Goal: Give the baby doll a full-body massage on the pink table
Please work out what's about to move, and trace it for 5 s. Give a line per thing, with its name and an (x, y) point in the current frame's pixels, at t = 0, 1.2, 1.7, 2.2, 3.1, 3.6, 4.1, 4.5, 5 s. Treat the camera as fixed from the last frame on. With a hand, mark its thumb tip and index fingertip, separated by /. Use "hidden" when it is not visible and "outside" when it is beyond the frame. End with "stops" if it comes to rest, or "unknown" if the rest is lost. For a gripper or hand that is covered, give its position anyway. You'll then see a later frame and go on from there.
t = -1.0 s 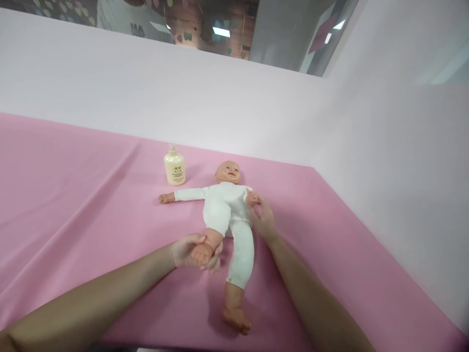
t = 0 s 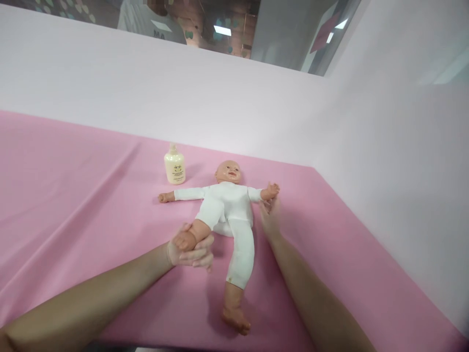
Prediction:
left hand: (194, 219)/(195, 240) (181, 312)/(206, 306) (195, 223)/(198, 243) (206, 228)/(208, 249) (191, 262)/(205, 250) (180, 193)/(189, 193) (167, 184)/(174, 183) (173, 183)/(176, 181) (203, 195)/(204, 188)
right hand: (259, 199)/(270, 185) (273, 198)/(282, 192) (259, 199)/(269, 186) (249, 205)/(250, 194) unknown

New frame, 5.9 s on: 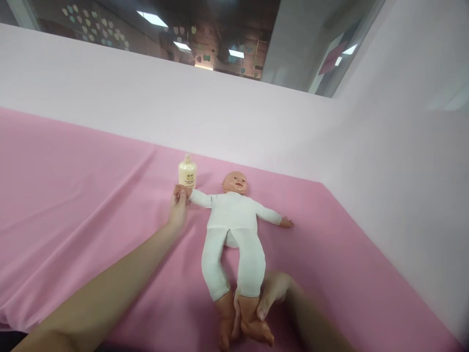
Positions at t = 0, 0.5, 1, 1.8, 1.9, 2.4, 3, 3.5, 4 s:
left hand: (184, 190)/(185, 186) (185, 190)/(185, 185) (220, 219)/(229, 214) (178, 193)/(180, 189) (178, 193)/(181, 189) (211, 206)/(213, 197) (213, 208)/(215, 198) (175, 190)/(181, 189) (202, 197)/(202, 190)
right hand: (262, 319)/(242, 315) (271, 319)/(255, 326) (261, 230)/(252, 246) (264, 320)/(248, 311) unknown

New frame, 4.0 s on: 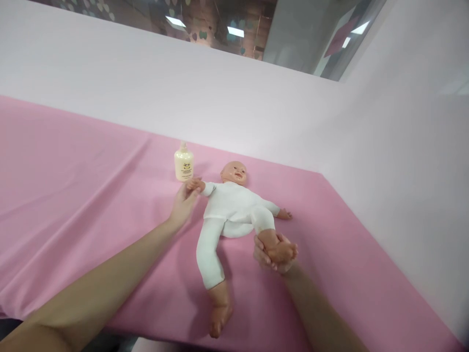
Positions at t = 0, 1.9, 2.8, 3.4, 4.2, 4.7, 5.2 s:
left hand: (199, 187)/(199, 179) (217, 209)/(224, 201) (174, 181)/(177, 181) (199, 187)/(198, 181) (188, 180)/(188, 178) (175, 179)/(177, 178) (215, 205)/(219, 196)
right hand: (272, 227)/(261, 245) (260, 226)/(249, 240) (262, 300)/(247, 297) unknown

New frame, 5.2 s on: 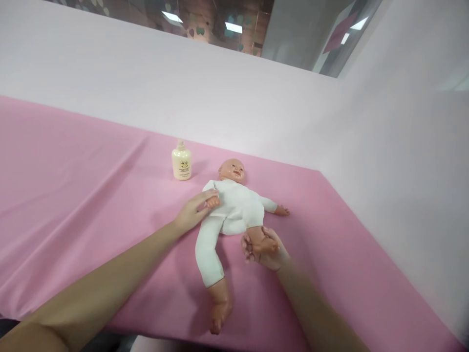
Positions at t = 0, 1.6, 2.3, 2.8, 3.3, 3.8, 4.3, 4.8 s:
left hand: (213, 203)/(217, 194) (210, 199)/(214, 189) (176, 174)/(178, 173) (172, 174)/(174, 172) (215, 205)/(220, 195) (208, 195)/(210, 184) (166, 181)/(173, 179) (180, 176)/(180, 171)
right hand: (262, 225)/(249, 241) (263, 231)/(251, 246) (260, 291)/(244, 288) (254, 292)/(242, 279) (258, 228)/(247, 245) (257, 246)/(243, 258) unknown

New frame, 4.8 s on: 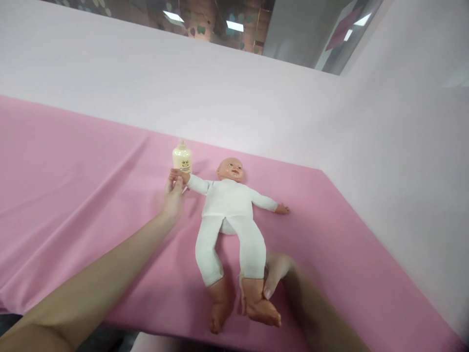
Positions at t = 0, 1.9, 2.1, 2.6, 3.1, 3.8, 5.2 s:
left hand: (181, 175)/(181, 170) (203, 189)/(203, 180) (214, 204)/(219, 195) (202, 188)/(203, 181) (167, 178)/(172, 177) (215, 205)/(220, 197) (197, 184)/(196, 176)

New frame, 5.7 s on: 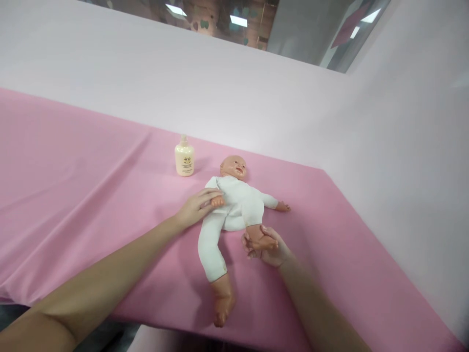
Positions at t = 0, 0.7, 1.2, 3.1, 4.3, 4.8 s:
left hand: (216, 202)/(222, 194) (169, 172)/(174, 173) (195, 179)/(195, 172) (206, 190)/(209, 182) (168, 176)/(178, 177) (197, 181)/(198, 174)
right hand: (259, 225)/(247, 239) (259, 293)/(245, 286) unknown

